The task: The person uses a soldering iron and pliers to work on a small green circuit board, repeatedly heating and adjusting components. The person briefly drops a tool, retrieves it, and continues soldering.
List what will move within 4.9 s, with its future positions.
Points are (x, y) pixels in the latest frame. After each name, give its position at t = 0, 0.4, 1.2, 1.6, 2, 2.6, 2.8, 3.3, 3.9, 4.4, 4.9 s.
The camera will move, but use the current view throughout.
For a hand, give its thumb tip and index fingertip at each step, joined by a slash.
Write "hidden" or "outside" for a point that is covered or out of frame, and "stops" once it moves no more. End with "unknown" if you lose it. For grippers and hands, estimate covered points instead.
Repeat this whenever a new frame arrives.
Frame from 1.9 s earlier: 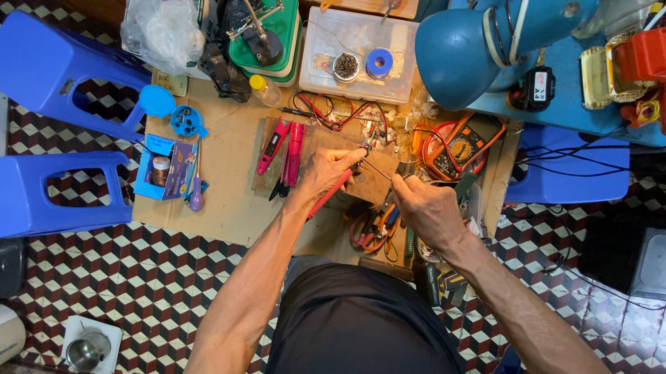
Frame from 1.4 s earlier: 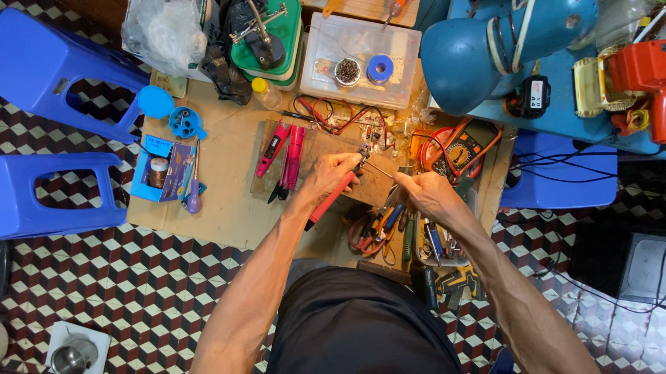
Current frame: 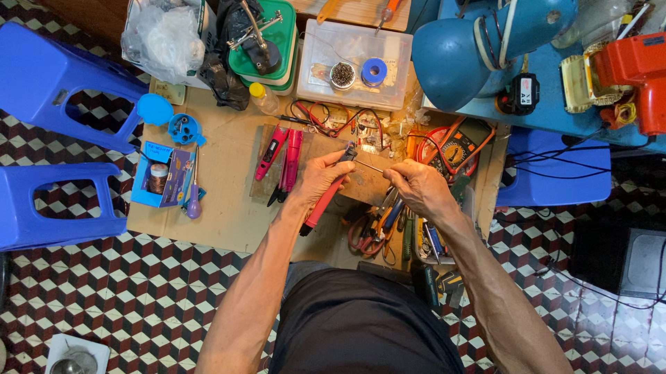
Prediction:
pink hair straightener with exposed green circuit board: (332, 190) (328, 196) (329, 198) (327, 201) (318, 202) (327, 194) (315, 202) (296, 223) (240, 227) (177, 193) (178, 185)
thin screwdriver with black handle: (395, 178) (392, 180) (382, 179) (381, 184) (383, 186) (384, 181) (376, 181) (377, 180) (377, 182) (232, 142) (288, 207)
left hand: (350, 166)/(353, 153) (347, 172)/(349, 159) (349, 173)/(349, 161) (347, 172)/(343, 163) (338, 174)/(335, 167) (347, 164)/(344, 166) (330, 169)/(331, 166) (303, 188)/(304, 185) (241, 189)/(247, 189) (179, 153)/(185, 157) (187, 141)/(192, 147)
right hand: (387, 175)/(386, 173) (382, 178)/(389, 174) (372, 174)/(376, 174) (371, 177)/(374, 180) (374, 178)/(374, 181) (368, 173)/(372, 165) (361, 175)/(362, 166) (366, 170)/(371, 167) (365, 172)/(370, 170) (209, 136)/(217, 140) (270, 169)/(267, 185)

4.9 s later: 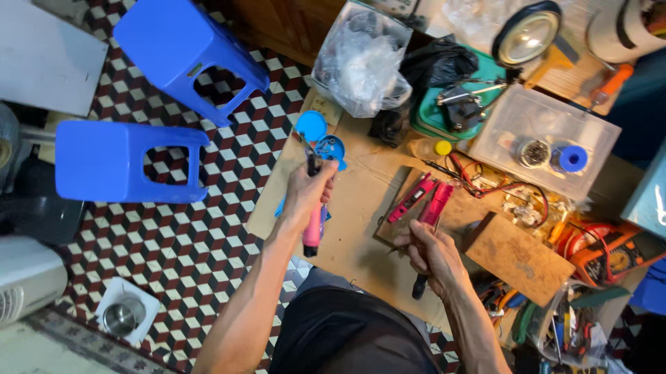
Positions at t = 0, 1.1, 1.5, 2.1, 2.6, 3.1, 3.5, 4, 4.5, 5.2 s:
pink hair straightener with exposed green circuit board: (313, 205) (507, 254) (492, 257) (506, 248) (489, 272) (494, 262) (497, 260) (501, 263) (496, 272) (516, 268)
thin screwdriver with black handle: (424, 262) (530, 294) (530, 312) (553, 278) (551, 276) (554, 278) (555, 283) (553, 285) (559, 282) (563, 284)
left hand: (335, 166)/(333, 169) (526, 227)/(522, 224) (518, 238)/(508, 224) (534, 255)/(518, 236) (514, 254)/(503, 239) (530, 264)/(511, 234) (523, 264)/(514, 237) (522, 267)/(513, 242) (514, 268)/(504, 247) (539, 277)/(539, 235)
right hand: (413, 218)/(402, 231) (519, 286)/(522, 273) (548, 275)/(514, 276) (544, 245)/(529, 240) (543, 246)/(530, 240) (541, 252)/(529, 240) (540, 256)/(533, 241) (533, 258)/(532, 243) (541, 257)/(535, 244) (545, 258)/(538, 245)

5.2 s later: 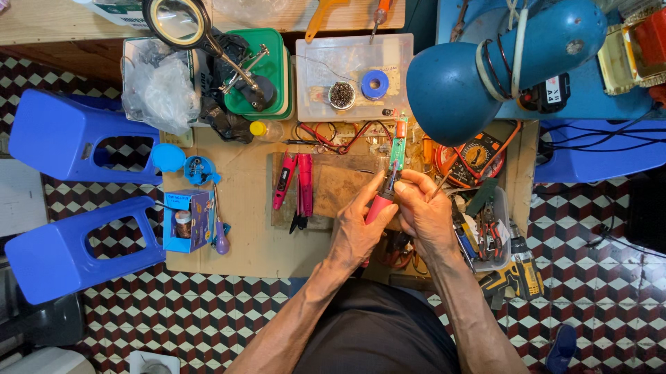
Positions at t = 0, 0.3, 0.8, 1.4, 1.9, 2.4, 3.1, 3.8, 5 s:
pink hair straightener with exposed green circuit board: (379, 207) (377, 208) (368, 200) (377, 206) (381, 207) (386, 213) (393, 219) (394, 217) (400, 196)
thin screwdriver with black handle: (429, 202) (429, 202) (401, 228) (413, 227) (421, 228) (418, 229) (426, 230) (422, 229) (429, 216)
left hand: (394, 206)/(381, 168) (390, 208)/(381, 173) (371, 184)/(364, 166) (372, 191)/(375, 184) (375, 195)/(378, 185) (385, 199)/(386, 191) (393, 204)/(396, 201) (400, 204)/(397, 193) (399, 173)/(395, 160)
right hand: (401, 185)/(399, 175) (400, 184)/(400, 175) (370, 224)/(380, 204) (385, 216)/(379, 209) (392, 222)/(384, 213) (390, 219)/(387, 197) (403, 215)/(395, 196) (408, 213)/(392, 203) (404, 200)/(396, 193)

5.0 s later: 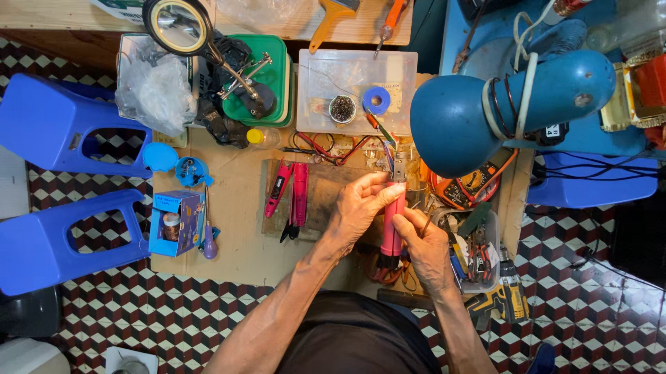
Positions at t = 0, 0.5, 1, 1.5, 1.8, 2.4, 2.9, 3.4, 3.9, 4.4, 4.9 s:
pink hair straightener with exposed green circuit board: (393, 213) (392, 212) (394, 206) (391, 211) (389, 213) (366, 213) (368, 215) (373, 218) (375, 219) (387, 217) (386, 221)
thin screwdriver with black handle: (421, 236) (421, 237) (420, 235) (420, 238) (419, 245) (390, 251) (391, 254) (398, 252) (402, 254) (410, 250) (408, 255)
left hand: (395, 190)/(391, 176) (409, 201)/(394, 183) (413, 205)/(396, 186) (407, 211)/(393, 191) (380, 196)/(387, 183) (351, 169)/(374, 170) (358, 170)/(377, 171) (357, 170)/(370, 177) (359, 171)/(369, 171) (393, 213)/(397, 207) (389, 220)/(390, 217)
right hand: (397, 218)/(390, 209) (404, 221)/(391, 209) (405, 220)/(389, 210) (404, 222)/(389, 217) (390, 226)/(394, 200) (358, 232)/(380, 195) (361, 234)/(383, 198) (376, 233)/(384, 201) (383, 232)/(387, 204) (397, 225)/(398, 203) (395, 232)/(398, 206)

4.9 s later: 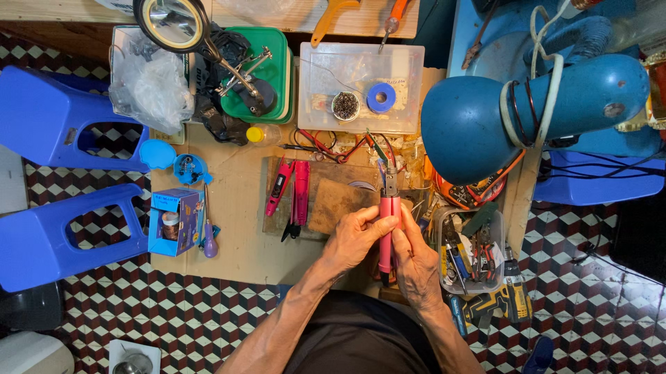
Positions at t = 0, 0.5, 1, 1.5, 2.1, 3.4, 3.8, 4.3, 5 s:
pink hair straightener with exposed green circuit board: (389, 221) (369, 225) (340, 230) (345, 219) (346, 219) (347, 218) stops
thin screwdriver with black handle: (412, 256) (408, 258) (396, 233) (389, 226) stops
left hand: (393, 221)/(394, 216) (378, 209)/(379, 208) (360, 213)/(355, 215) (361, 212)/(352, 218) (360, 213)/(348, 209) stops
right hand: (398, 232)/(402, 205) (389, 236)/(389, 220) (392, 234)/(386, 215) (384, 219)/(378, 197) (386, 221)/(378, 200) (383, 222)/(378, 201) (381, 220)/(376, 200) (380, 218)/(375, 201) (386, 228)/(387, 232)

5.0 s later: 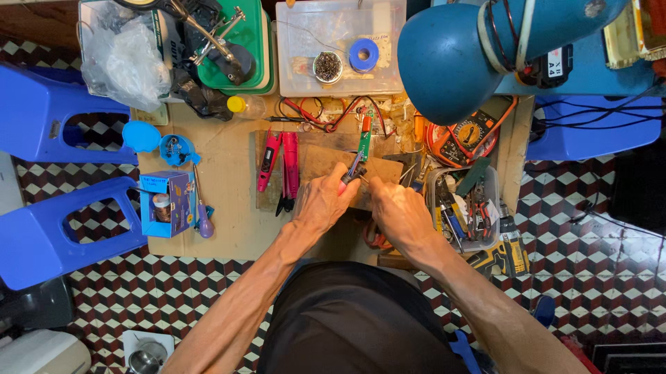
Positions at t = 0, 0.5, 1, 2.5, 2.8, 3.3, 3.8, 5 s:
pink hair straightener with exposed green circuit board: (344, 185) (341, 186) (341, 187) (341, 178) (342, 171) (334, 176) (331, 169) (313, 187)
thin screwdriver with black handle: (382, 196) (381, 200) (384, 205) (384, 197) (405, 202) (438, 192) (428, 192) (440, 241)
left hand: (356, 183)/(343, 177) (352, 185)/(340, 177) (351, 185)/(340, 175) (360, 177)/(339, 166) (351, 167)/(345, 149) (352, 166)/(340, 149) (344, 162)/(333, 149) (318, 148)/(328, 157)
right hand: (380, 194)/(382, 198) (369, 182)/(366, 189) (367, 185)/(362, 197) (375, 188)/(375, 187) (402, 188)/(394, 188) (428, 185)/(433, 177) (422, 187)/(424, 179) (447, 236)/(444, 240)

